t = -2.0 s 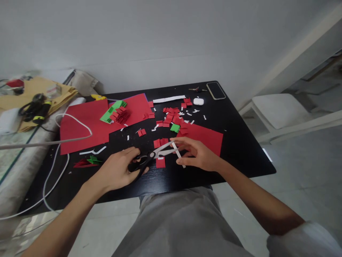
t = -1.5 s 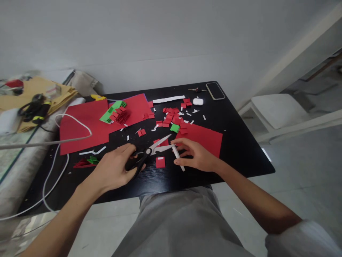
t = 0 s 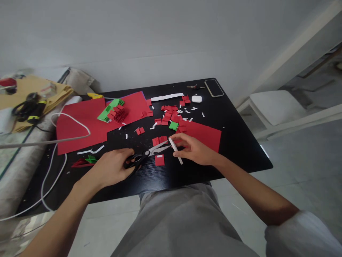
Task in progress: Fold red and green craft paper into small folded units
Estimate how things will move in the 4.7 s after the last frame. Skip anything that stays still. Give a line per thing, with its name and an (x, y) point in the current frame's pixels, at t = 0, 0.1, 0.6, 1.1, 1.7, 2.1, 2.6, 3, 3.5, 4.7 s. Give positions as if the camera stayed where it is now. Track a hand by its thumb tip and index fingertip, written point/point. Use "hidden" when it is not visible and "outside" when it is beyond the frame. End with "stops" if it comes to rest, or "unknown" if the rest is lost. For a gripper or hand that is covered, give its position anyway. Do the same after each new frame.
black-handled scissors: (146, 153) (145, 153) (149, 153) (148, 153) (130, 143) stops
thin white tape roll: (176, 151) (176, 151) (175, 152) (176, 156) (198, 140) stops
short white tape piece: hidden hidden hidden hidden hidden (168, 139) (151, 149) (146, 153) (142, 150) (155, 154)
left hand: (135, 164)/(129, 165) (134, 163)/(128, 165) (137, 162)/(134, 163) (137, 161)/(131, 166) (123, 153)/(119, 152) (126, 152)/(122, 151) (153, 152)/(153, 157) (147, 156)/(148, 162) (144, 154)/(145, 158) (155, 156)/(156, 160)
right hand: (173, 155)/(169, 140) (173, 154)/(169, 140) (173, 154)/(168, 140) (173, 158)/(169, 146) (194, 146)/(190, 137) (183, 151)/(169, 141) (167, 161)/(152, 151) (163, 159)/(156, 148) (166, 161)/(160, 164) (155, 154)/(158, 152)

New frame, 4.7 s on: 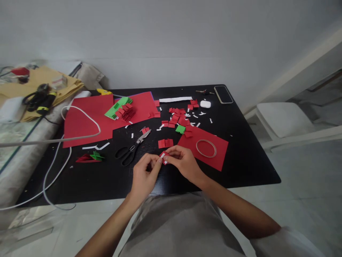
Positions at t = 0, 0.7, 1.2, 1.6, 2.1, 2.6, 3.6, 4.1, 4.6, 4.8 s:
black-handled scissors: (136, 144) (136, 144) (136, 144) (136, 144) (136, 144) (136, 144) (137, 142) (138, 135) (154, 150) (155, 154)
thin white tape roll: (206, 148) (206, 148) (206, 148) (206, 148) (206, 148) (206, 148) (199, 144) (194, 150) (186, 155) (186, 156)
folded red paper square: (164, 158) (163, 158) (163, 158) (163, 158) (166, 161) (168, 164) stops
left hand: (161, 159)/(162, 163) (161, 159)/(161, 164) (160, 159)/(160, 162) (160, 157)/(160, 162) (162, 158)/(154, 170) (166, 159)/(164, 164) (131, 153)/(127, 152) (134, 150)/(131, 148) (149, 171)/(141, 162) (150, 166)/(140, 163)
right hand: (162, 157)/(165, 154) (162, 156)/(165, 154) (161, 158)/(164, 155) (161, 158)/(161, 155) (164, 156)/(164, 156) (177, 156)/(176, 149) (198, 147)/(195, 132) (195, 153)/(189, 136) (182, 163)/(178, 141) (182, 164)/(176, 140)

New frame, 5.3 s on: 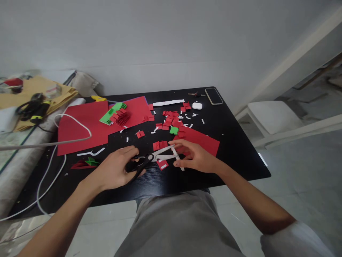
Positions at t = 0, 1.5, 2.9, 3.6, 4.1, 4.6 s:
black-handled scissors: (150, 157) (151, 156) (134, 149) stops
thin white tape roll: (178, 158) (176, 156) (198, 148) stops
folded green paper square: (174, 131) (174, 131) (174, 131) (174, 131) (173, 129) (168, 142)
short white tape piece: hidden hidden (167, 146) (158, 151) (149, 153) (145, 152)
left hand: (144, 168)/(135, 164) (142, 165)/(135, 168) (132, 160)/(129, 161) (157, 153)/(155, 159) (148, 156)/(148, 160) (147, 156)/(145, 158)
right hand: (174, 164)/(168, 145) (172, 156)/(169, 144) (185, 157)/(166, 147) (168, 147)/(164, 135) (175, 133)/(171, 128) (169, 145)/(169, 140)

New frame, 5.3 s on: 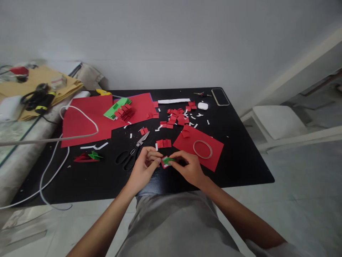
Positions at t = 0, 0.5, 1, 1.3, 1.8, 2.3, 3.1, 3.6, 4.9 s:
folded green paper square: (168, 161) (167, 162) (167, 163) (167, 163) (166, 163) (166, 163) (167, 162) (170, 162) (181, 160)
short white tape piece: (157, 148) (166, 161) (166, 158) (166, 159) (165, 158) (165, 159) (166, 158) (167, 160) (178, 159)
left hand: (162, 157)/(157, 153) (163, 162)/(163, 167) (163, 161)/(163, 166) (163, 160)/(162, 165) (163, 161)/(162, 165) (163, 161)/(162, 165) (165, 159)/(162, 164) (163, 155)/(162, 159) (134, 156)/(128, 158)
right hand: (168, 162)/(169, 158) (166, 160)/(168, 157) (166, 161)/(166, 157) (165, 161)/(166, 157) (165, 161)/(166, 157) (165, 162)/(165, 158) (165, 159)/(167, 157) (169, 157)/(171, 157) (198, 152)/(192, 140)

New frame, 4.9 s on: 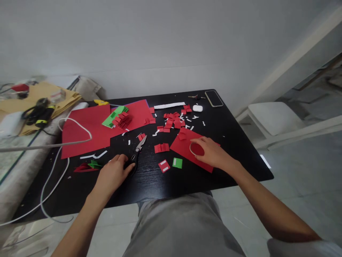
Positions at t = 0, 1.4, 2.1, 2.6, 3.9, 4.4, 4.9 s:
black-handled scissors: (136, 151) (153, 159) (146, 153) (150, 158) (149, 155) (155, 163) (135, 153)
thin white tape roll: (198, 148) (180, 157) (180, 159) (178, 154) (197, 145) stops
short white tape piece: hidden hidden hidden hidden (167, 142) (174, 156) (174, 146)
left hand: (133, 163)/(127, 165) (143, 172)/(137, 170) (142, 166)/(132, 166) (139, 169)/(134, 171) (137, 165)/(132, 167) (142, 170)/(138, 171) (131, 164)/(125, 169)
right hand: (196, 154)/(189, 142) (179, 166)/(172, 145) (178, 165)/(171, 147) (177, 156)/(172, 142) (191, 152)/(188, 139) (174, 153)/(175, 153) (176, 147)/(175, 145)

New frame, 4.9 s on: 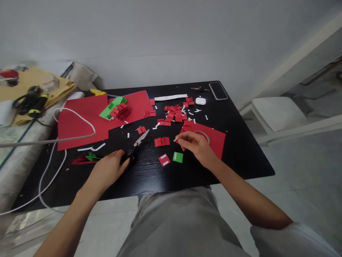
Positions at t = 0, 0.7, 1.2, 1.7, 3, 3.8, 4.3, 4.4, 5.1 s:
folded green paper square: (178, 157) (178, 157) (178, 157) (178, 157) (174, 144) (169, 136) stops
short white tape piece: (175, 156) (175, 156) (175, 156) (175, 156) hidden (171, 139) (170, 141) stops
short white tape piece: (175, 140) (171, 141) (167, 144) (169, 141) (153, 129) (167, 137) stops
left hand: (131, 157)/(124, 162) (127, 157)/(124, 156) (165, 148)/(164, 149) (167, 143)/(164, 148) (152, 131)/(152, 135) (165, 139)/(165, 143) stops
right hand: (177, 141)/(176, 139) (176, 144)/(171, 141) (174, 149)/(167, 145) (176, 146)/(171, 138) (175, 144)/(176, 144) (168, 135)/(168, 137) (168, 137)/(168, 138) (167, 137)/(168, 138) (167, 140)/(166, 139)

